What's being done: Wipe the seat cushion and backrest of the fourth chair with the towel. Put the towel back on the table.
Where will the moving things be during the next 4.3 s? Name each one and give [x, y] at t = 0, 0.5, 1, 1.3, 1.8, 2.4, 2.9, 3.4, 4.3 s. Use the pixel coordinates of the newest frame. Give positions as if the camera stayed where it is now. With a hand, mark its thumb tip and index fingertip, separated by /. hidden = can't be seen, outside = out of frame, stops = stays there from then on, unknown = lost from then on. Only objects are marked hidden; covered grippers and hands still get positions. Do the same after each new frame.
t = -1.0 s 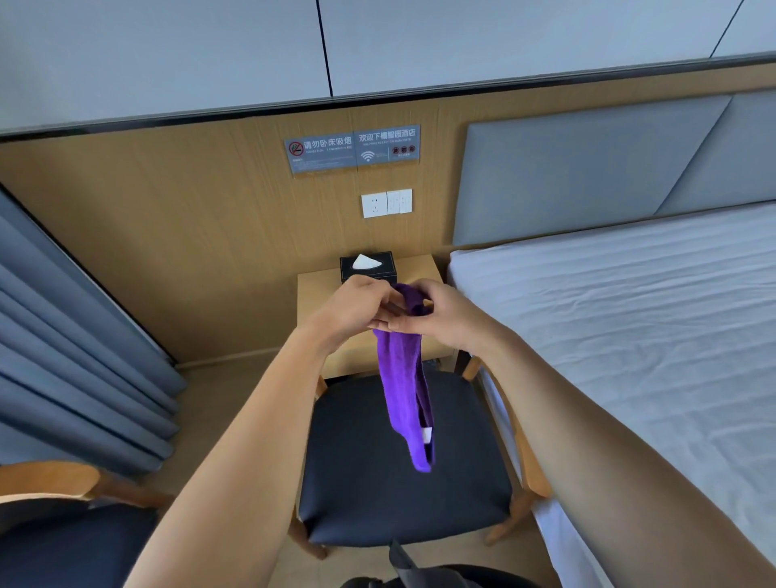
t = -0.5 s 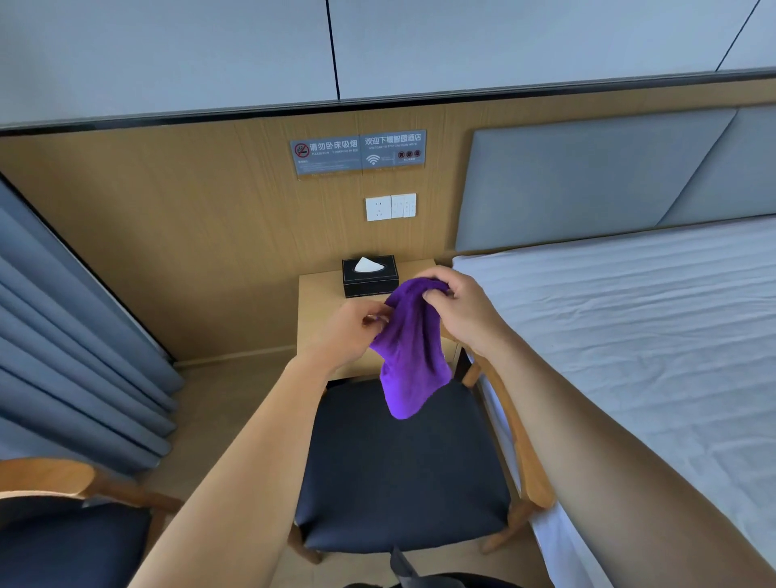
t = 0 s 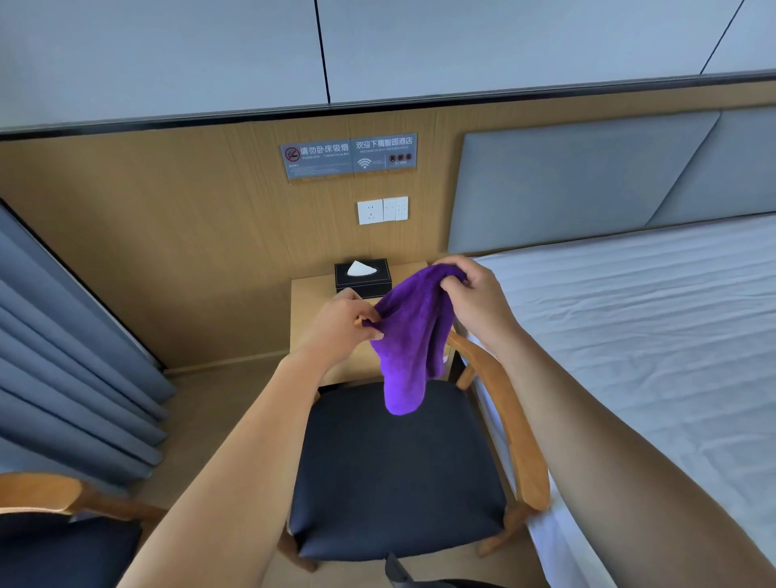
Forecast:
purple towel: [412, 331] [417, 351] [410, 338] [397, 328] [391, 330] [407, 364] [395, 338] [391, 334] [321, 335]
left hand: [378, 330]/[379, 319] [390, 357]/[369, 347] [360, 307]/[349, 307] [391, 311]/[368, 273] [372, 281]/[372, 272] [390, 330]/[358, 271] [384, 322]/[381, 283] [362, 323]/[359, 318] [288, 339]/[259, 287]
right hand: [447, 281]/[426, 270] [449, 281]/[422, 271] [447, 281]/[427, 272] [436, 266]/[436, 251] [406, 300]/[403, 279] [423, 300]/[410, 286] [418, 308]/[415, 279] [415, 333]/[415, 309] [339, 309]/[351, 284]

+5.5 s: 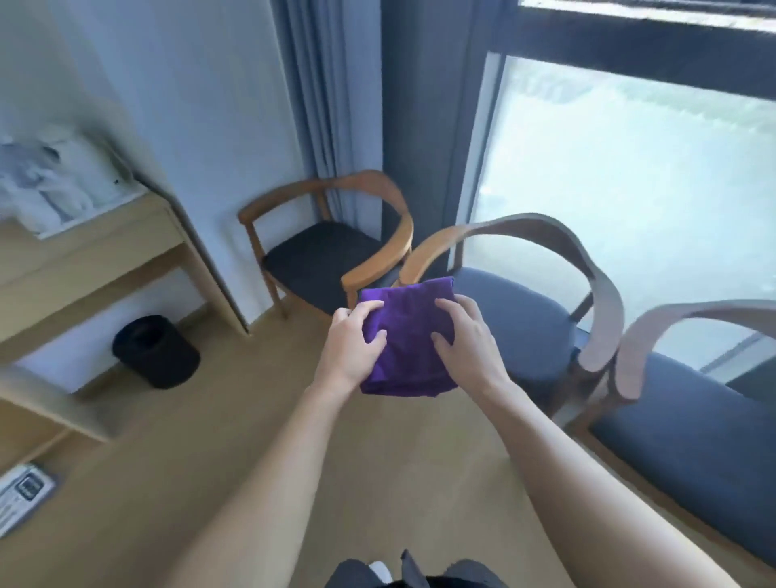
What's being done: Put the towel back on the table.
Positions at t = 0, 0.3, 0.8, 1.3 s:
purple towel: [409, 336] [263, 283] [94, 252] outside
left hand: [384, 330]/[382, 301] [236, 281]/[229, 258] [61, 257]/[41, 239] outside
right hand: [438, 335]/[437, 301] [285, 272]/[285, 244] [116, 238]/[100, 217] outside

